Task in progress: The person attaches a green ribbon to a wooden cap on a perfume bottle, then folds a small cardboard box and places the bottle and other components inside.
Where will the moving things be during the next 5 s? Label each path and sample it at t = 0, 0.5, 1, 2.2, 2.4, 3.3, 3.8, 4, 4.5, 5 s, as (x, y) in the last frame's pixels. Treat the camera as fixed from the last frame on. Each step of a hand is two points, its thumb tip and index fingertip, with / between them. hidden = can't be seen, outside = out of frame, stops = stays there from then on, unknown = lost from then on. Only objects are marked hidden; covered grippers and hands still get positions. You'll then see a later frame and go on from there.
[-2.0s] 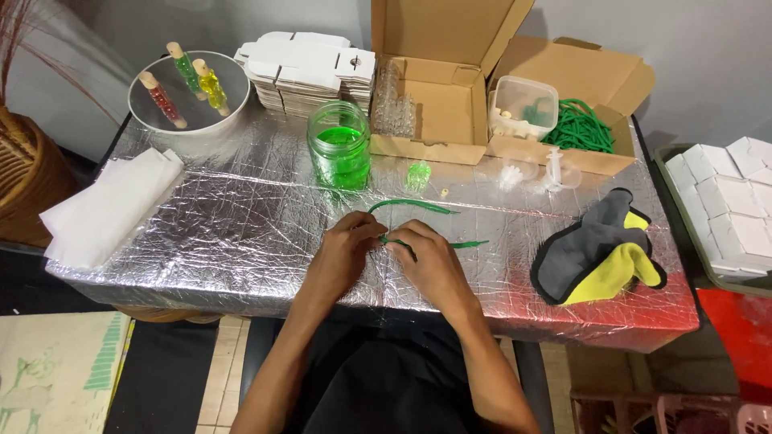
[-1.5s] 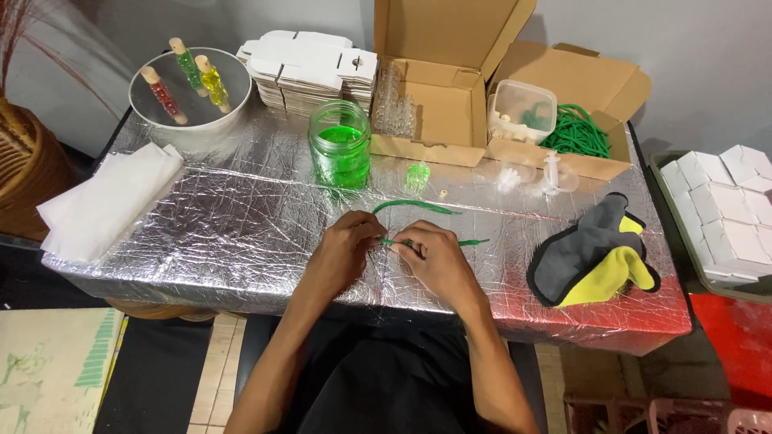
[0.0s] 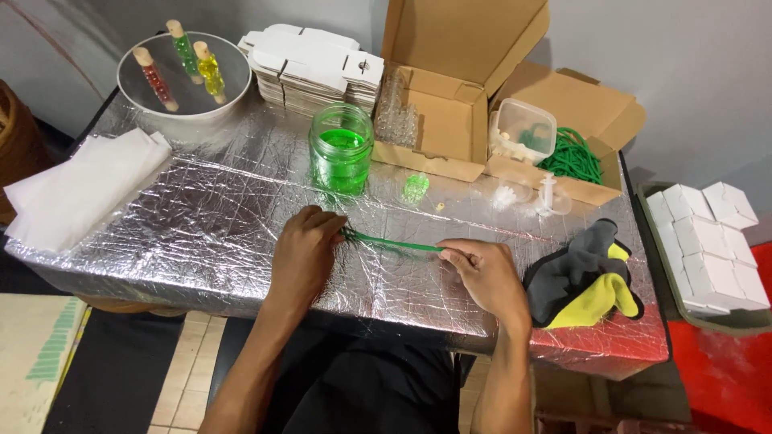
green cord: (388, 242) (351, 218) (363, 222) (362, 218) (361, 218) (355, 219) (355, 217) (356, 219) stops
small wooden bead: (439, 206) (439, 206) (439, 206) (439, 206) (439, 206) (439, 206) (432, 218) (428, 223) (420, 237) (425, 236)
left hand: (341, 236)/(347, 221) (422, 259)/(428, 240) (419, 250)/(422, 247) (422, 249)/(424, 239) (423, 248)/(426, 239) (414, 244)/(416, 248) (413, 242)/(418, 239) stops
right hand: (447, 252)/(434, 245) (437, 255)/(428, 247) (442, 244)/(437, 228) (430, 253)/(425, 238) (431, 251)/(428, 240) (456, 220)/(449, 197) (451, 229)/(444, 222) (455, 228)/(446, 225) (426, 236)/(422, 231) (425, 240)/(420, 235)

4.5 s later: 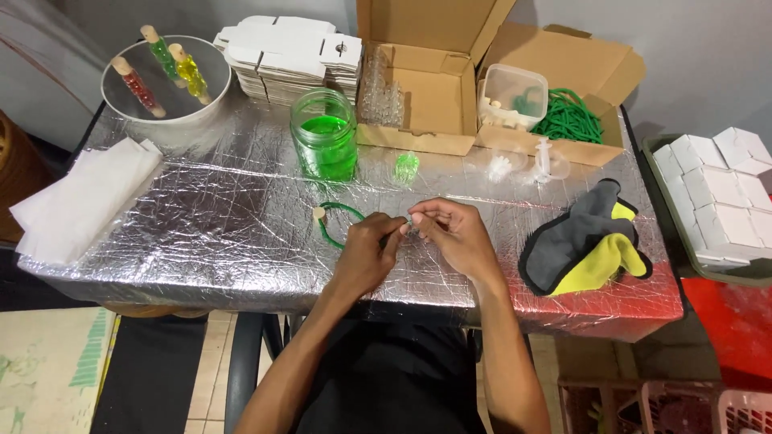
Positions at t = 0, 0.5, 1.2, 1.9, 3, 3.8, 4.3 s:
left hand: (404, 230)/(412, 226) (405, 228)/(411, 224) (406, 230)/(414, 231) (407, 229)/(412, 236) (405, 229)/(410, 235) (409, 234)/(411, 242) (403, 235)/(401, 225)
right hand: (413, 217)/(410, 212) (413, 222)/(408, 217) (431, 213)/(415, 212) (418, 228)/(413, 212) stops

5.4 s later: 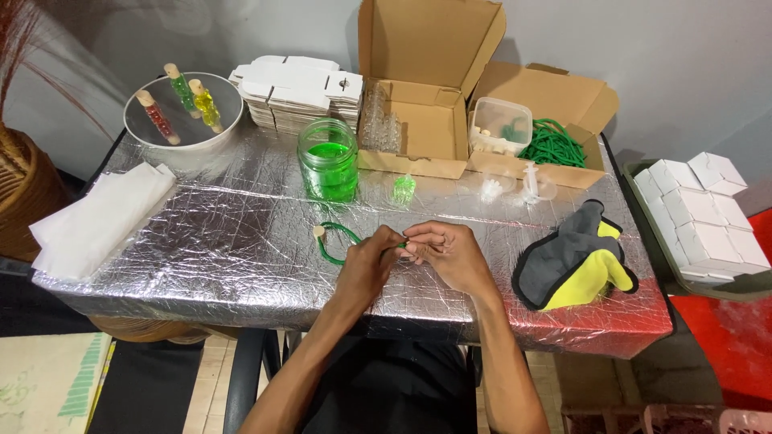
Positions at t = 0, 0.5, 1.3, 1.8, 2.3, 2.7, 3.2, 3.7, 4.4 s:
green cord: (344, 229) (343, 229) (350, 230) (352, 230) (423, 232) (465, 231) (440, 249) (434, 244) (441, 241)
wooden bottle cap: (318, 231) (318, 231) (318, 231) (318, 231) (341, 245) (367, 243) (401, 239) stops
left hand: (404, 250)/(405, 246) (406, 242)/(402, 231) (415, 248)/(411, 233) (416, 247)/(416, 239) (408, 244)/(405, 239) (410, 245)/(408, 242) (415, 247)/(414, 232) (406, 240)/(404, 222) (405, 242)/(406, 229)
right hand: (406, 249)/(402, 234) (415, 235)/(411, 229) (419, 231)/(413, 236) (420, 233)/(415, 242) (456, 218)/(441, 223) (541, 219)/(535, 221) (475, 214)/(471, 213) (416, 244)/(407, 235) (416, 235)/(411, 229)

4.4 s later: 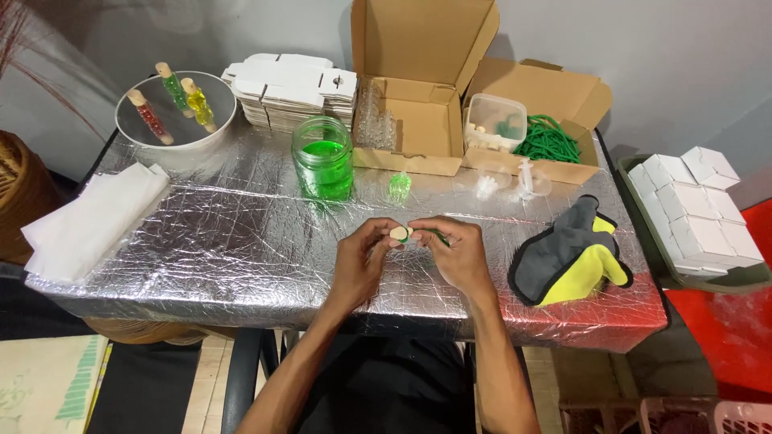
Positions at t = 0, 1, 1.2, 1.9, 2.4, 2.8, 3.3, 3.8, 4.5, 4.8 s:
green cord: (437, 237) (432, 242) (444, 245) (461, 211) (456, 204) (454, 201) (431, 198) (429, 207) (433, 220) (431, 220)
wooden bottle cap: (398, 234) (402, 238) (424, 227) (427, 168) (423, 161) (437, 148) (410, 169) (408, 172) (417, 176) (415, 174)
small wooden bead: (410, 231) (415, 238) (436, 233) hidden hidden hidden (418, 165) (417, 169) (426, 180) (422, 178)
left hand: (400, 239)/(402, 227) (405, 242)/(407, 236) (399, 237)/(398, 229) (398, 193)/(403, 165) (401, 193)/(404, 163) (402, 192)/(406, 166) (402, 190)/(401, 150) (402, 191)/(402, 150) (405, 202)/(406, 163) (406, 194)/(406, 161)
right hand: (412, 232)/(406, 226) (410, 247)/(396, 227) (426, 241)/(418, 219) (431, 177)/(424, 166) (430, 170)/(417, 155) (441, 151)/(431, 138) (414, 169)/(400, 160) (411, 173)/(397, 164) (408, 187)/(415, 176) (403, 190)/(411, 174)

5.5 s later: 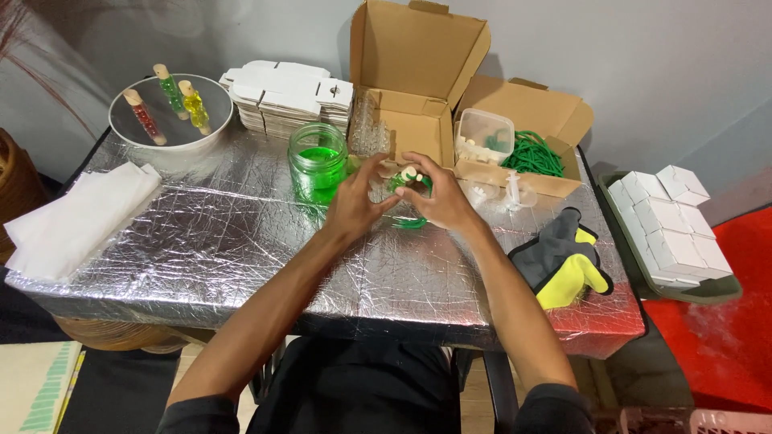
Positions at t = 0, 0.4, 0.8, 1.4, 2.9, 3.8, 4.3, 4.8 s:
left hand: (402, 197)/(391, 154) (395, 207)/(391, 156) (394, 204)/(395, 163) (394, 205)/(393, 172) (397, 207)/(398, 163) (403, 210)/(395, 156) (402, 218)/(397, 155) (402, 213)/(392, 149)
right hand: (398, 193)/(401, 153) (402, 198)/(396, 160) (402, 192)/(403, 170) (399, 191)/(402, 174) (404, 180)/(391, 169) (408, 178)/(405, 163) (405, 183)/(395, 176) (412, 181)/(402, 172)

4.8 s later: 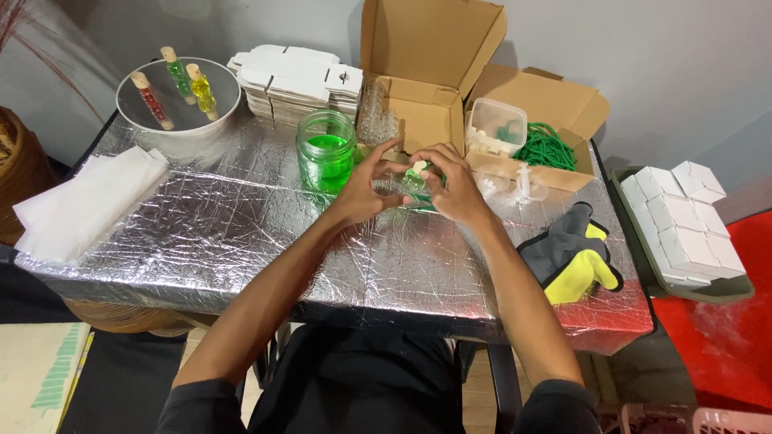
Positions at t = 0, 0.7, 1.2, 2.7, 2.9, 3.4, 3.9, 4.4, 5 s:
left hand: (410, 203)/(401, 137) (411, 212)/(411, 150) (406, 210)/(408, 157) (403, 199)/(416, 158) (403, 200)/(414, 155) (411, 201)/(405, 153) (410, 203)/(411, 173) (418, 198)/(419, 180) (411, 200)/(417, 189)
right hand: (421, 170)/(411, 162) (413, 178)/(405, 169) (412, 176)/(403, 168) (414, 179)/(408, 172) (413, 181)/(406, 173) (410, 180)/(411, 168) stops

